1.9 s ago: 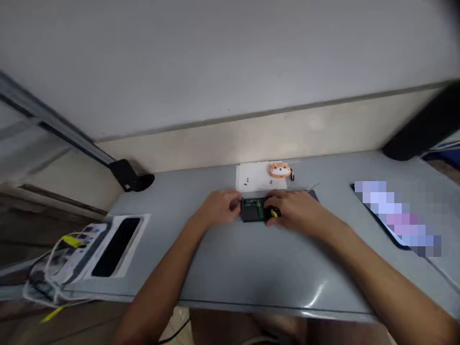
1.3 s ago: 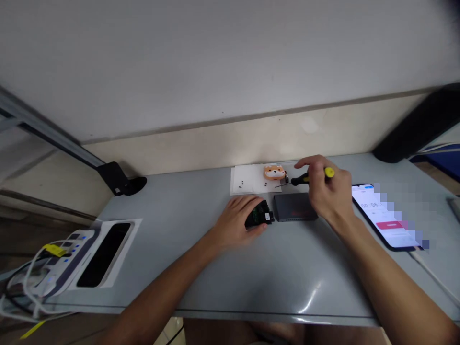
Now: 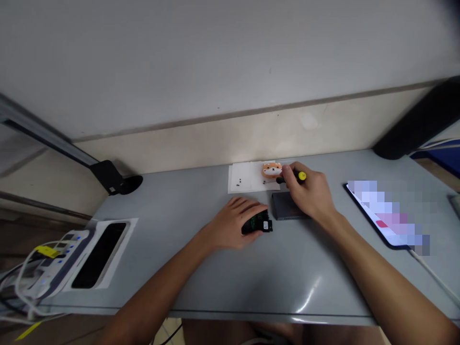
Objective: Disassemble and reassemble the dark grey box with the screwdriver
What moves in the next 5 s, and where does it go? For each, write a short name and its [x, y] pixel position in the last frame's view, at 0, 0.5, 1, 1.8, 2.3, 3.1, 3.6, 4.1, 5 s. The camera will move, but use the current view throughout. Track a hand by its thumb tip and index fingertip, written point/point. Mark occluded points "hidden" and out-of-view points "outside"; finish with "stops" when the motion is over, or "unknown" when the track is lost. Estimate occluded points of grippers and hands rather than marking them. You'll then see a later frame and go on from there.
black and yellow screwdriver: [289, 177] [293, 176] [295, 179] [290, 185] [289, 186] [281, 190] [282, 190] [286, 187] [279, 191]
left hand: [260, 231]/[270, 210] [260, 230]/[268, 210] [255, 212]/[258, 202] [249, 201]/[250, 206] [261, 228]/[263, 195] [260, 231]/[265, 202] [259, 226]/[262, 211] [255, 213]/[254, 217] [259, 229]/[265, 209]
right hand: [280, 164]/[281, 180] [289, 160]/[286, 177] [298, 158]/[289, 179] [287, 160]/[284, 179] [287, 166]/[288, 180] [275, 178]/[277, 185] [279, 172]/[281, 184] [288, 164]/[288, 180] [273, 176]/[278, 184]

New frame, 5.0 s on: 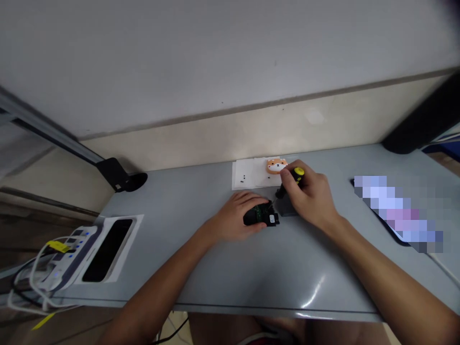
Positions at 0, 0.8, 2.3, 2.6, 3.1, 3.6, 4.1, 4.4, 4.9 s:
left hand: [265, 225]/[270, 205] [266, 224]/[271, 206] [268, 224]/[272, 205] [268, 225]/[271, 206] [266, 224]/[268, 213] stops
right hand: [280, 170]/[284, 180] [276, 173]/[280, 180] [271, 189]/[278, 193] [269, 193]/[277, 197] [271, 175]/[279, 187] [273, 173]/[284, 181] [282, 172]/[285, 185] [295, 157]/[288, 177] [285, 161]/[295, 180]

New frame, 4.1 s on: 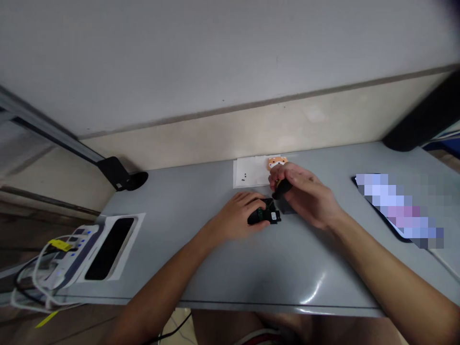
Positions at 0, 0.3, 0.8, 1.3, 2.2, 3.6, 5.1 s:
black and yellow screwdriver: [282, 189] [285, 188] [291, 187] [287, 187] [289, 181] [285, 186] [286, 181]
right hand: [284, 169]/[286, 182] [298, 154]/[289, 175] [287, 158]/[296, 177] [286, 167]/[295, 180] [303, 148]/[282, 162] [284, 169]/[291, 179] [299, 152]/[277, 172]

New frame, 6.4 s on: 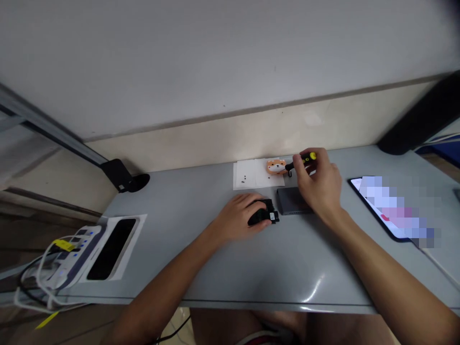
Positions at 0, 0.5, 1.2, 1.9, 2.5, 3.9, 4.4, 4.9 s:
black and yellow screwdriver: [294, 165] [292, 166] [284, 172] [284, 172] [272, 182] [254, 179] [255, 181] [252, 182]
left hand: [269, 219]/[267, 211] [246, 193]/[253, 194] [246, 188]/[247, 192] [247, 190]/[250, 189] [234, 191]/[244, 194] [240, 198]/[246, 204] stops
right hand: [293, 156]/[298, 158] [289, 156]/[295, 160] [283, 161]/[286, 165] [286, 160]/[288, 164] [266, 177]/[272, 175] [238, 171]/[253, 175] [249, 164]/[254, 172] [247, 165]/[253, 170]

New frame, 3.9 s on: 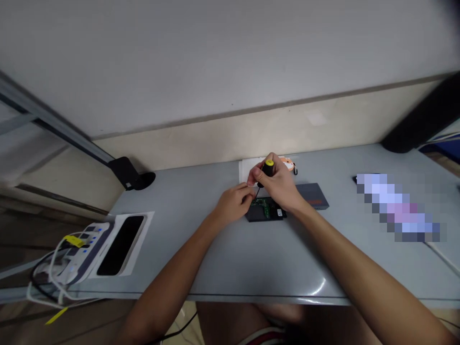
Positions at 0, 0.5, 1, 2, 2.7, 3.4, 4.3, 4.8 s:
black and yellow screwdriver: [264, 174] [266, 177] [263, 178] [271, 173] [270, 176] [269, 177] [267, 184] [282, 186]
right hand: [250, 167]/[263, 171] [262, 159]/[264, 169] [259, 160]/[263, 166] [280, 145]/[264, 159] [277, 149]/[259, 154] [275, 154]/[263, 160] [268, 174]/[258, 168] [277, 177]/[283, 170]

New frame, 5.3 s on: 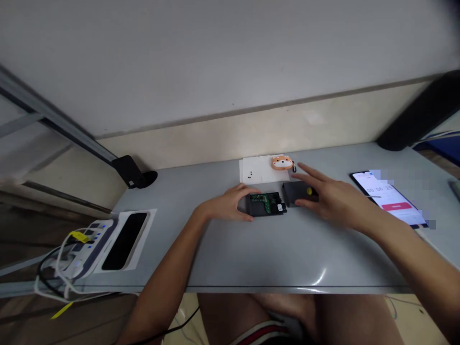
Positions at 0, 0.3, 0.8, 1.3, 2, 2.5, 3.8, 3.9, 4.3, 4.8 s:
black and yellow screwdriver: [311, 192] [332, 189] [305, 205] [291, 191] [319, 168] [282, 169] [291, 168] [292, 170] stops
box base with green circuit board: [266, 204] [268, 202] [264, 200] [272, 204] [275, 204] [272, 194] stops
dark grey box cover: [299, 194] [309, 190] [285, 199] [274, 198] [275, 196] [271, 186] [269, 181] stops
left hand: [252, 221]/[262, 195] [257, 214]/[264, 190] [261, 214]/[265, 188] [266, 222]/[270, 191] [267, 209]/[266, 192] [257, 186]/[257, 197] [260, 193]/[257, 184] [259, 192]/[255, 182] [258, 190]/[253, 183] [258, 190]/[254, 187]
right hand: [299, 199]/[288, 178] [312, 196]/[302, 185] [291, 210]/[279, 194] [281, 198]/[266, 180] [325, 147]/[324, 158] [282, 162]/[281, 165] [300, 154]/[291, 163] [298, 155]/[290, 165] [291, 160]/[288, 170] [293, 159]/[294, 172]

